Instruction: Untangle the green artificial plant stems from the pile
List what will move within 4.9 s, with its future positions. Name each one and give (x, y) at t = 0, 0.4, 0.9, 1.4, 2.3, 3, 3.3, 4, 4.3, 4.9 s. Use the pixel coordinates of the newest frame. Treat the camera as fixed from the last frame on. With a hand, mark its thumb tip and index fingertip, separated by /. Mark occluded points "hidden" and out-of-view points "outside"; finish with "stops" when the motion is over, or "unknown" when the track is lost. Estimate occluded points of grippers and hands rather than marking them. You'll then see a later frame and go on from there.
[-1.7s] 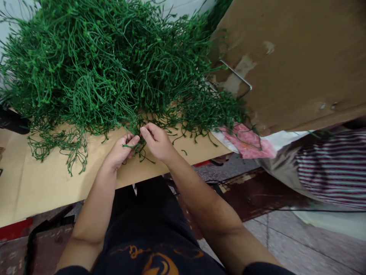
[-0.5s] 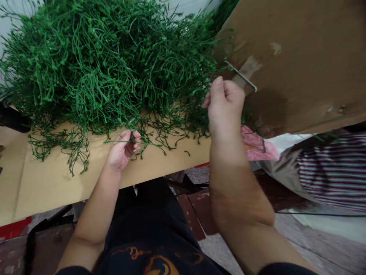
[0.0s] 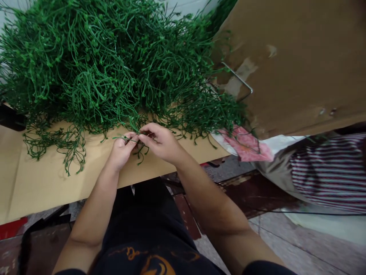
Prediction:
green artificial plant sprig: (137, 139) (138, 137) (138, 139) (130, 137) (135, 138) (138, 137) (138, 139) (133, 137) stops
left hand: (144, 136)/(139, 140) (141, 134)/(139, 140) (145, 139)/(139, 150) (126, 127)/(127, 132) (137, 132)/(135, 135) (144, 140)/(146, 145) (144, 137)/(141, 148) (132, 128)/(136, 138) (131, 129)/(137, 131) (134, 133)/(135, 131)
right hand: (138, 138)/(139, 137) (148, 124)/(145, 130) (147, 124)/(156, 133) (191, 102)/(201, 94) (139, 138)/(142, 144) (153, 124)/(155, 136) (152, 122)/(158, 137) (199, 101)/(195, 107) (193, 110)/(196, 105) (134, 136)/(134, 142)

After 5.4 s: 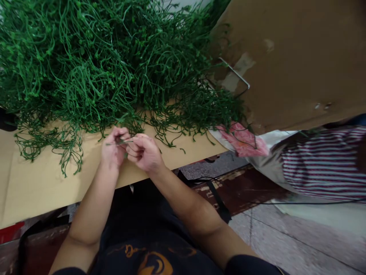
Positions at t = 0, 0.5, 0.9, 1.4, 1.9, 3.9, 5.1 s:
green artificial plant sprig: (122, 141) (121, 131) (124, 132) (125, 133) (129, 132) hidden hidden
tangled green artificial stem bunch: hidden hidden hidden hidden hidden (108, 142) (100, 152)
left hand: (114, 127)/(114, 135) (114, 123)/(120, 123) (121, 124)/(127, 125) (126, 127)/(129, 127) (125, 127)/(129, 128) (88, 155)/(93, 156) (73, 146)/(74, 159)
right hand: (132, 141)/(144, 148) (191, 98)/(203, 94) (120, 140)/(123, 145) (133, 129)/(130, 128) (132, 136)/(136, 139) (133, 150)/(128, 130) (122, 138)/(118, 127)

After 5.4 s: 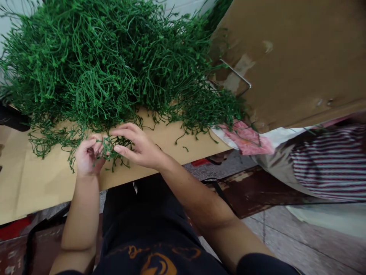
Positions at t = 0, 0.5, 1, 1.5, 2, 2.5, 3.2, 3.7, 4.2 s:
tangled green artificial stem bunch: (110, 147) (116, 137) (119, 137) (119, 137) (121, 139) (125, 136) (127, 121) (111, 125) (108, 126)
left hand: (96, 138)/(94, 151) (101, 131)/(105, 128) (116, 131)/(114, 124) (115, 126)/(114, 125) (121, 129)/(119, 128) (119, 137)/(121, 130) (125, 135)/(127, 133) (72, 119)/(77, 123) (68, 121)/(72, 120)
right hand: (115, 147)/(111, 134) (125, 133)/(124, 133) (124, 136)/(125, 139) (125, 129)/(133, 120) (123, 126)/(126, 125) (131, 113)/(134, 119) (131, 111)/(133, 118) (134, 113)/(135, 125) (130, 119)/(129, 129)

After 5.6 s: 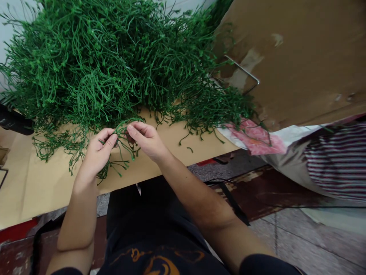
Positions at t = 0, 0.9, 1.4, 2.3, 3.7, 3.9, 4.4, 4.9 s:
tangled green artificial stem bunch: (120, 142) (122, 145) (123, 154) (124, 153) (125, 155) (122, 158) (125, 156) (134, 152)
left hand: (118, 135)/(118, 141) (121, 137)/(120, 144) (120, 142)/(119, 147) (122, 133)/(119, 138) (117, 136)/(119, 141) (114, 138)/(111, 149) (118, 131)/(116, 135) (130, 129)/(129, 133)
right hand: (127, 127)/(129, 138) (126, 133)/(130, 139) (129, 127)/(137, 141) (130, 131)/(131, 129) (132, 125)/(140, 140) (133, 120)/(144, 142) (195, 69)/(188, 94) (139, 124)/(143, 126)

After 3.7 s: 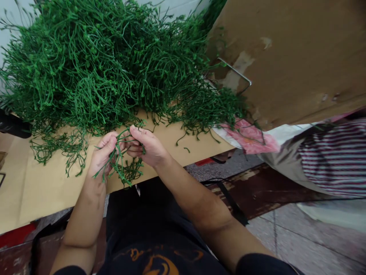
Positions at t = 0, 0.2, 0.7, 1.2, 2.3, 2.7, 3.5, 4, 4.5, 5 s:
tangled green artificial stem bunch: (122, 157) (120, 160) (123, 158) (131, 153) stops
left hand: (114, 138)/(116, 143) (111, 140)/(109, 151) (115, 133)/(114, 137) (127, 131)/(126, 135) (122, 136)/(123, 139) (124, 137)/(123, 141) (126, 136)/(121, 144) (126, 134)/(124, 142) (127, 134)/(124, 138) (126, 129)/(125, 137)
right hand: (129, 127)/(137, 142) (130, 122)/(141, 143) (189, 72)/(183, 96) (136, 126)/(140, 128) (124, 137)/(125, 140) (125, 133)/(134, 138) (127, 133)/(132, 137) (127, 145)/(129, 140) (126, 143)/(126, 146) (131, 139)/(131, 149)

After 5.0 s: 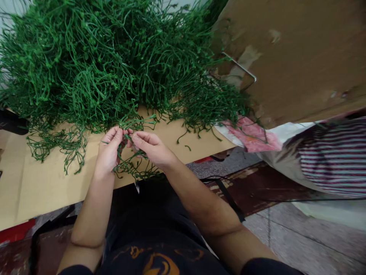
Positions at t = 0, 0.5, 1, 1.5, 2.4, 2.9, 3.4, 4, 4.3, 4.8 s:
left hand: (125, 126)/(124, 134) (119, 128)/(118, 132) (128, 129)/(123, 136) (125, 123)/(119, 131) (132, 130)/(125, 135) (135, 131)/(130, 136) (133, 128)/(130, 137) (137, 135)/(135, 147) (127, 129)/(132, 144) (129, 127)/(136, 126)
right hand: (131, 136)/(131, 147) (130, 137)/(127, 143) (130, 137)/(128, 142) (129, 140)/(130, 149) (129, 142)/(139, 146) (133, 137)/(139, 148) (143, 126)/(141, 138) (141, 122)/(146, 131) (144, 113)/(149, 128) (131, 128)/(127, 135)

